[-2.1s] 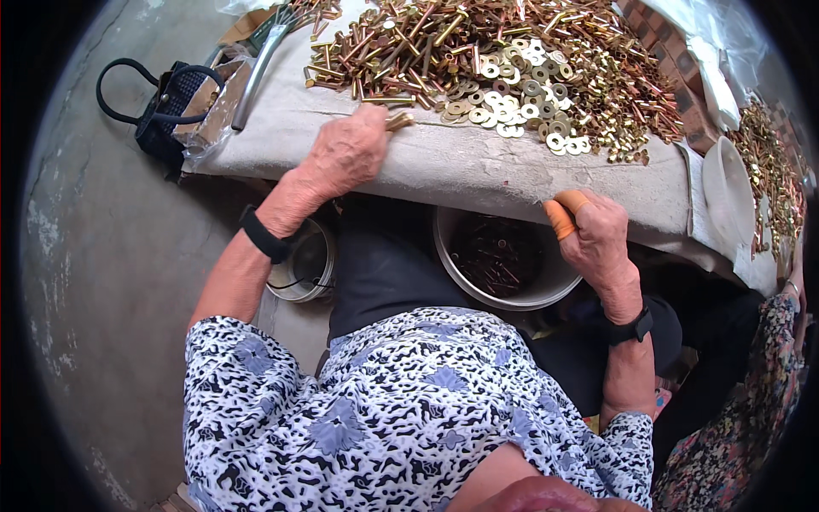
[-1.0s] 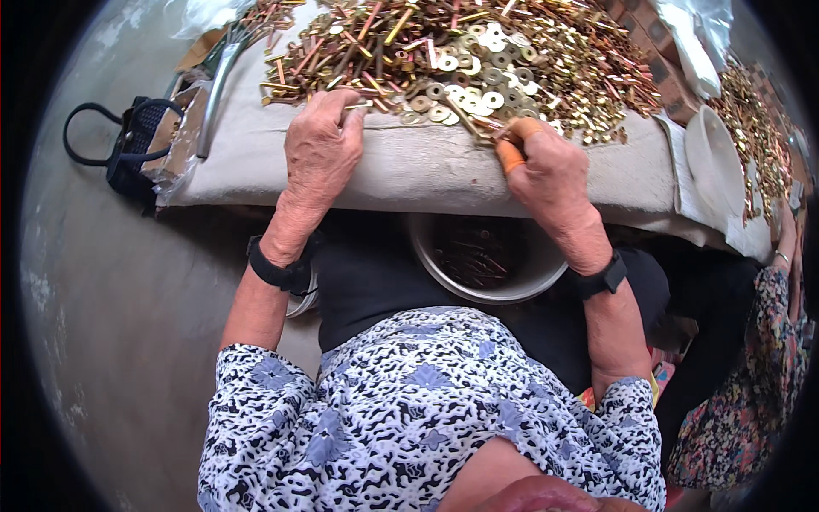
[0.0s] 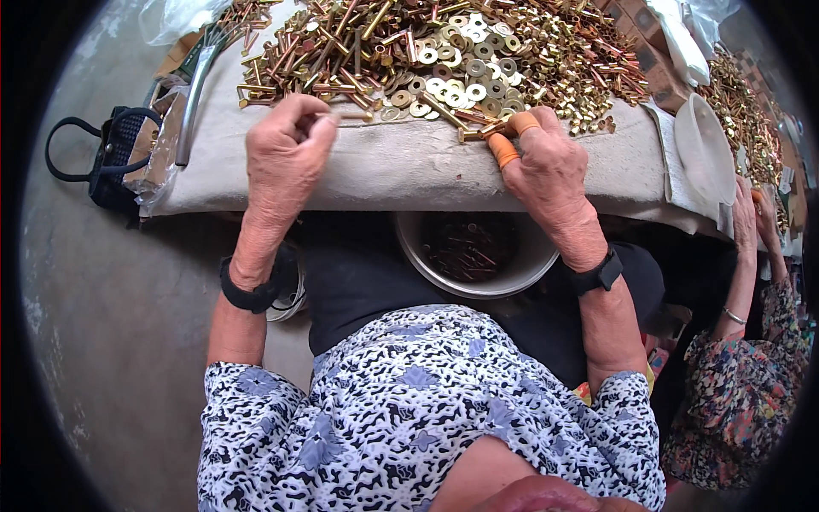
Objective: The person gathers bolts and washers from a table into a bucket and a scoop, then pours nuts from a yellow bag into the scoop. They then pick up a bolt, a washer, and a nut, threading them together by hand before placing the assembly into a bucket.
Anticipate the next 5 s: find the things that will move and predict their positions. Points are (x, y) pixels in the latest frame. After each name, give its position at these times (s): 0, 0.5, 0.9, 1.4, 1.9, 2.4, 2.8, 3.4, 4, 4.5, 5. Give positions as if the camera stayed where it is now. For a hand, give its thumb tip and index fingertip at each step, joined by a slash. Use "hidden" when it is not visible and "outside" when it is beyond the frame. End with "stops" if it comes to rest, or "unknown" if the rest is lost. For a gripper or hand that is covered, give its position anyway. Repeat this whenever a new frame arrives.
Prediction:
brass bolt: (475, 134) (475, 134) (475, 134) (470, 152) (472, 198) (477, 175) (480, 174) (474, 188) (449, 164) (456, 173) (464, 176)
brass bolt: (443, 111) (443, 111) (448, 115) (418, 97) (460, 181) (449, 176) (453, 175) (456, 181) (420, 171) (430, 174) (465, 191)
brass bolt: (348, 115) hidden hidden hidden (447, 189) (436, 182) (440, 182) (445, 186) (410, 179) (417, 182) (452, 199)
copper-colored metal sleeve: (494, 128) (492, 128) (483, 132) (481, 136) (481, 136) (481, 136) (481, 136) (481, 136) (475, 136) (487, 161) (477, 195)
flat brass washer: hidden hidden hidden hidden hidden hidden (525, 134) (484, 153) (441, 174) (450, 179) hidden
left hand: (331, 118)/(326, 118) (413, 124)/(411, 118) (425, 115)/(427, 98) (423, 110)/(408, 113) (464, 199)/(466, 207) (462, 189)/(464, 205) (464, 188)/(468, 201) (462, 194)/(469, 211) (434, 182)/(439, 199) (441, 188)/(440, 201) (472, 204)/(477, 208)
right hand: (497, 138)/(513, 129) (499, 143)/(503, 136) (499, 146)/(505, 141) (495, 152)/(495, 144) (488, 196)/(488, 187) (514, 129)/(531, 128) (525, 138)/(532, 133) (488, 185)/(494, 180) (498, 137)/(495, 124) (513, 160)/(514, 151) (489, 196)/(487, 186)

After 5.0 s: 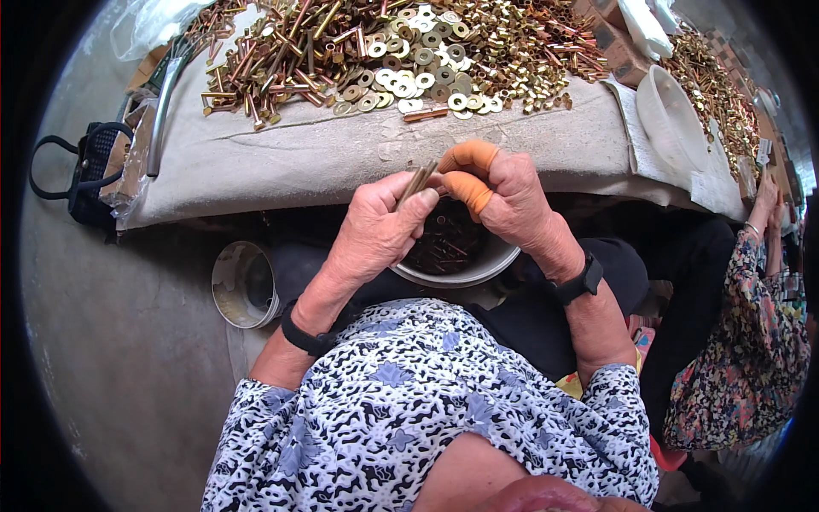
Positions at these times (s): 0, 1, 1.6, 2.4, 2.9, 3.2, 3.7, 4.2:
brass bolt: (423, 164) (439, 168) (446, 177) (446, 186) stops
brass bolt: (424, 178) (409, 166) (419, 171) (421, 178) stops
brass bolt: (411, 187) (396, 173) (406, 177) (409, 183) stops
small brass nut: hidden hidden (462, 158) (462, 175) stops
left hand: (430, 189)/(437, 195) (424, 176)/(425, 193) (434, 182)/(436, 202) (434, 189)/(436, 208) (432, 194)/(434, 211) stops
right hand: (446, 180)/(445, 170) (502, 117)/(512, 112) (465, 161)/(462, 149) (477, 174)/(463, 162) (474, 178)/(464, 165) (473, 179)/(465, 168) stops

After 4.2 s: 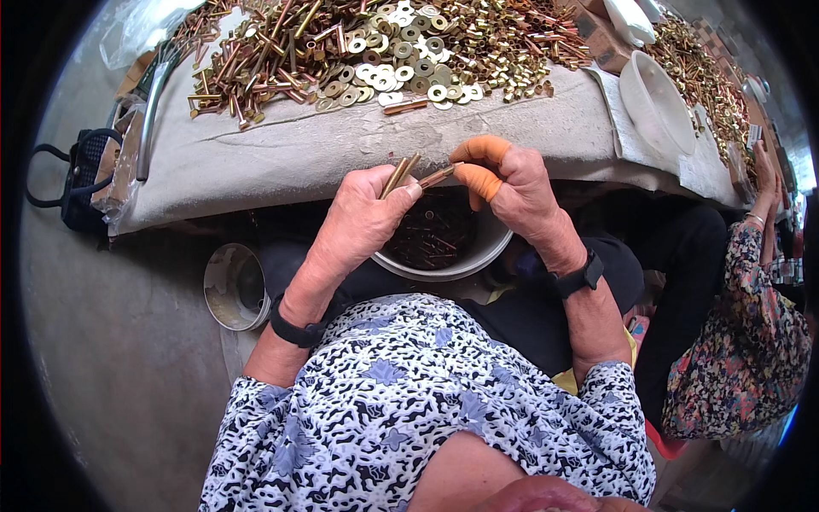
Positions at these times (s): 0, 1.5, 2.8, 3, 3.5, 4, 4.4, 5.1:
brass bolt: (407, 172) (419, 168) (393, 170) (397, 163) (404, 178) (410, 161) (418, 156) (400, 154)
brass bolt: (393, 178) (405, 177) (383, 178) (387, 172) (391, 184) (378, 170) (385, 166) (367, 173)
copper-colored metal sleeve: (406, 109) (406, 109) (406, 109) (406, 109) (406, 109) (406, 109) (406, 109) (422, 108)
copper-colored metal sleeve: (404, 104) (404, 104) (404, 104) (404, 104) (404, 104) (404, 104) (404, 104) (424, 103)
flat brass washer: hidden hidden hidden hidden hidden hidden (423, 145) (400, 159)
small brass nut: (453, 168) (466, 164) (435, 160) (439, 154) (453, 179) hidden hidden hidden
left hand: (422, 184)/(417, 199) (433, 183)/(428, 193) (410, 180)/(413, 190) (414, 174)/(416, 182) (420, 185)/(423, 186) (402, 171)/(411, 186) (411, 166)/(417, 180) (392, 170)/(404, 170)
right hand: (458, 172)/(454, 163) (465, 152)/(468, 152) (446, 151)/(461, 164) (446, 129)/(454, 144) (463, 105)/(458, 82) (463, 102)/(464, 97) (434, 147)/(435, 137) (427, 109)/(430, 101)

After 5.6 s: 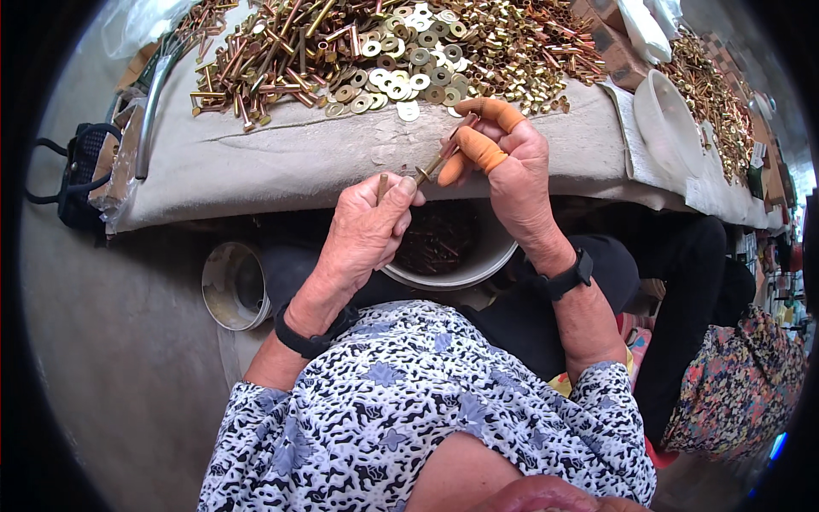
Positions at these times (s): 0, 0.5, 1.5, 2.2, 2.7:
brass bolt: (429, 169) (433, 168) (442, 167) (448, 164) (451, 169)
brass bolt: (381, 188) (385, 186) (394, 180) (399, 177) (405, 179)
copper-colored metal sleeve: (453, 142) (446, 177) (438, 169) (444, 167) (449, 171)
copper-colored metal sleeve: (465, 125) (453, 171) (545, 66) (543, 80) (541, 93)
small brass nut: hidden hidden hidden (518, 109) (473, 153)
left hand: (409, 179)/(422, 198) (413, 182)/(432, 185) (425, 178)/(433, 191) (430, 178)/(439, 187) (434, 177)/(439, 189)
right hand: (461, 132)/(456, 109) (430, 189)/(440, 185) (558, 78)/(562, 74) (519, 114)/(521, 108) (484, 157)/(482, 140)

